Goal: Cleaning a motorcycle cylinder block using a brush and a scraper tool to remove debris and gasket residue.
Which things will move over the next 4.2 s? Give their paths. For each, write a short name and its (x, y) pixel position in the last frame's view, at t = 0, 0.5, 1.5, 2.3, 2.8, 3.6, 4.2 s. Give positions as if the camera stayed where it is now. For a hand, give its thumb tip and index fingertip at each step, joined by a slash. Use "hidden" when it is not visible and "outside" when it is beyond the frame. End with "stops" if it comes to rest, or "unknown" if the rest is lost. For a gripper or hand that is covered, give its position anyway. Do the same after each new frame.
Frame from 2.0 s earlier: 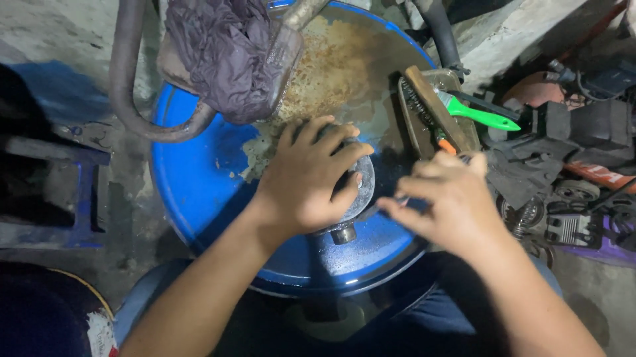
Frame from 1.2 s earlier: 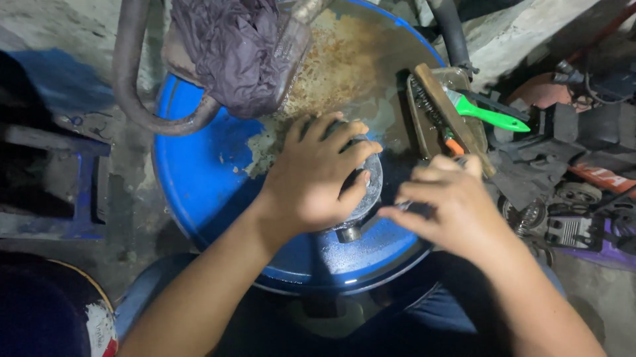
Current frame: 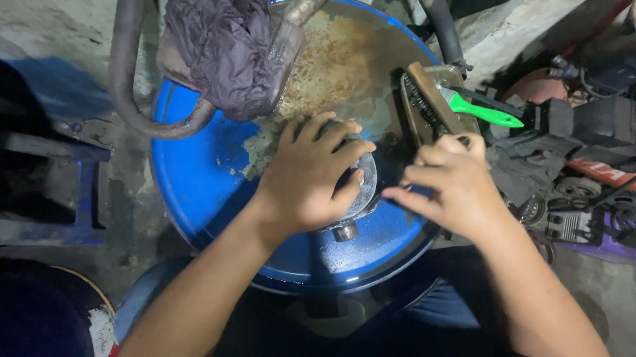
thin black-handled scrubbing tool: (405, 187) (409, 184) (388, 206) (387, 205) (410, 184) (412, 190) (410, 195)
right hand: (385, 198)/(410, 190) (390, 197)/(411, 190) (367, 220)/(390, 211) (366, 215)/(394, 207) (389, 197)/(415, 190) (391, 203)/(419, 197) (391, 207)/(417, 199)

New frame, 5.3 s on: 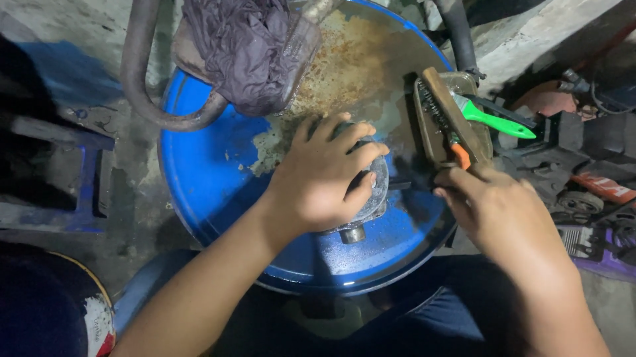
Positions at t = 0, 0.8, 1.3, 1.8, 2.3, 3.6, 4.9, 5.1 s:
thin black-handled scrubbing tool: (427, 181) (410, 192) (418, 205) (415, 208) (406, 191) (409, 206) (412, 266) (408, 280)
right hand: (439, 198)/(443, 182) (432, 236)/(423, 189) (439, 247)/(431, 199) (440, 257)/(427, 203) (437, 236)/(416, 189) (423, 255)/(417, 209) (395, 277)/(397, 253) (389, 264)/(387, 231)

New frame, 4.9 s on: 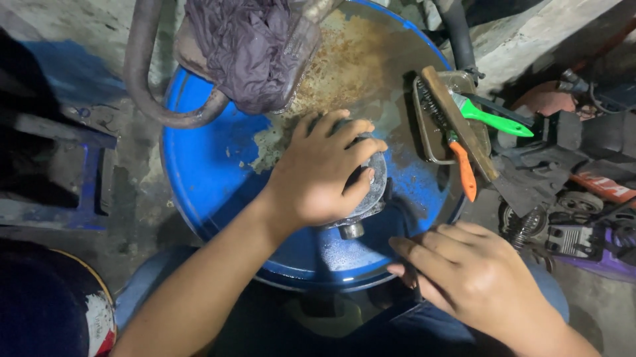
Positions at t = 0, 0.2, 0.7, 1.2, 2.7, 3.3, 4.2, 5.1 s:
thin black-handled scrubbing tool: (410, 260) (406, 273) (392, 249) (382, 248) (377, 251) (400, 276) (423, 277) (416, 264)
left hand: (368, 171)/(379, 147) (368, 171)/(379, 148) (367, 172)/(381, 147) (367, 172)/(380, 147) (369, 166)/(374, 141) (367, 160)/(369, 133) stops
right hand: (393, 271)/(395, 247) (387, 258)/(386, 225) (366, 276)/(383, 261) (349, 290)/(376, 270) (354, 278)/(367, 267) (370, 243)/(376, 212) (383, 254)/(377, 234) (392, 261)/(371, 247)

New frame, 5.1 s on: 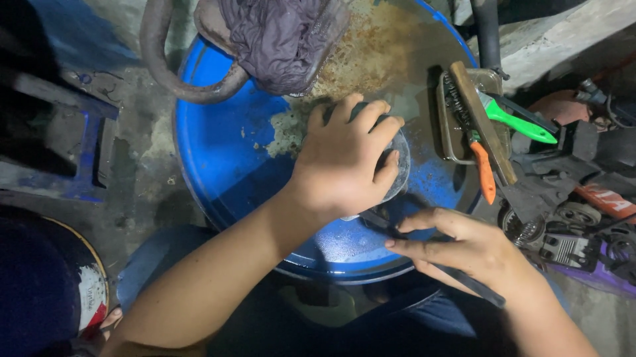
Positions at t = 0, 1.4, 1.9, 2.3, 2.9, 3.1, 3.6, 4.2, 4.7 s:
thin black-handled scrubbing tool: (437, 263) (445, 257) (465, 225) (428, 225) (425, 221) (409, 227) (415, 227) (434, 217) (412, 226)
right hand: (411, 258)/(391, 242) (419, 255)/(399, 244) (447, 237)/(440, 224) (438, 218)/(420, 209) (433, 212)/(459, 239) (405, 219)/(421, 241) (412, 215)/(433, 238) (445, 198)/(456, 223) (417, 209)/(424, 235)

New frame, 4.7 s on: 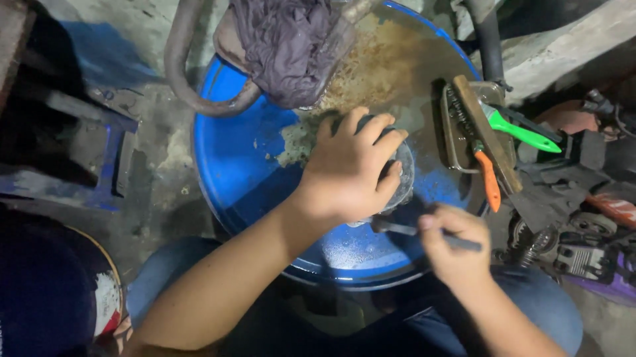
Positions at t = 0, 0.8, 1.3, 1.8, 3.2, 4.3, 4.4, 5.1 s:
thin black-handled scrubbing tool: (417, 232) (395, 250) (424, 224) (413, 228) (427, 223) (429, 214) (410, 222) (405, 223)
left hand: (396, 165)/(402, 135) (382, 147)/(400, 141) stops
right hand: (422, 216)/(429, 242) (393, 237)/(406, 261) (439, 206)/(447, 239) (421, 213)/(431, 247) (439, 207)/(440, 239) (438, 197)/(454, 220) (414, 208)/(438, 228) (409, 209)/(426, 232)

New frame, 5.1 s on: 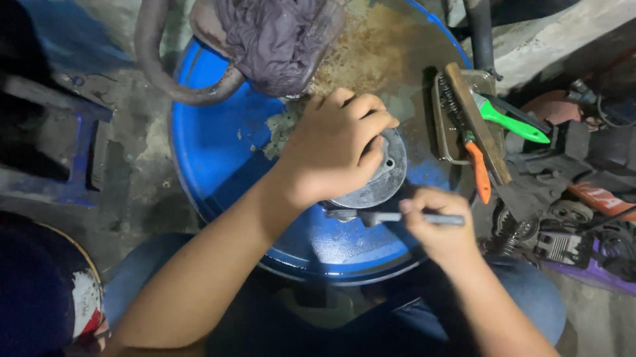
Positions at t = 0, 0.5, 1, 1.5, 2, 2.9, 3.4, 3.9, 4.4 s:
thin black-handled scrubbing tool: (396, 216) (404, 215) (427, 208) (434, 203) (407, 217) (438, 189) (425, 169) stops
orange-handled paintbrush: (474, 152) (474, 152) (474, 152) (474, 152) (474, 152) (474, 152) (503, 142) (513, 145) (508, 144)
grey metal cylinder block: (369, 166) (369, 166) (369, 165) (368, 165) (368, 165) (368, 135) (372, 141) stops
left hand: (377, 140)/(393, 127) (378, 142)/(393, 127) (378, 139)/(391, 124) (379, 142)/(392, 124) (379, 142)/(393, 123) (430, 205)/(409, 200) (418, 195)/(397, 198) stops
right hand: (400, 202)/(417, 225) (411, 204)/(425, 221) (441, 192)/(448, 210) (452, 179)/(456, 198) (425, 205)/(421, 209) (467, 203)/(494, 182) (519, 166)/(523, 152) (556, 149)/(549, 152) (543, 162)/(540, 152)

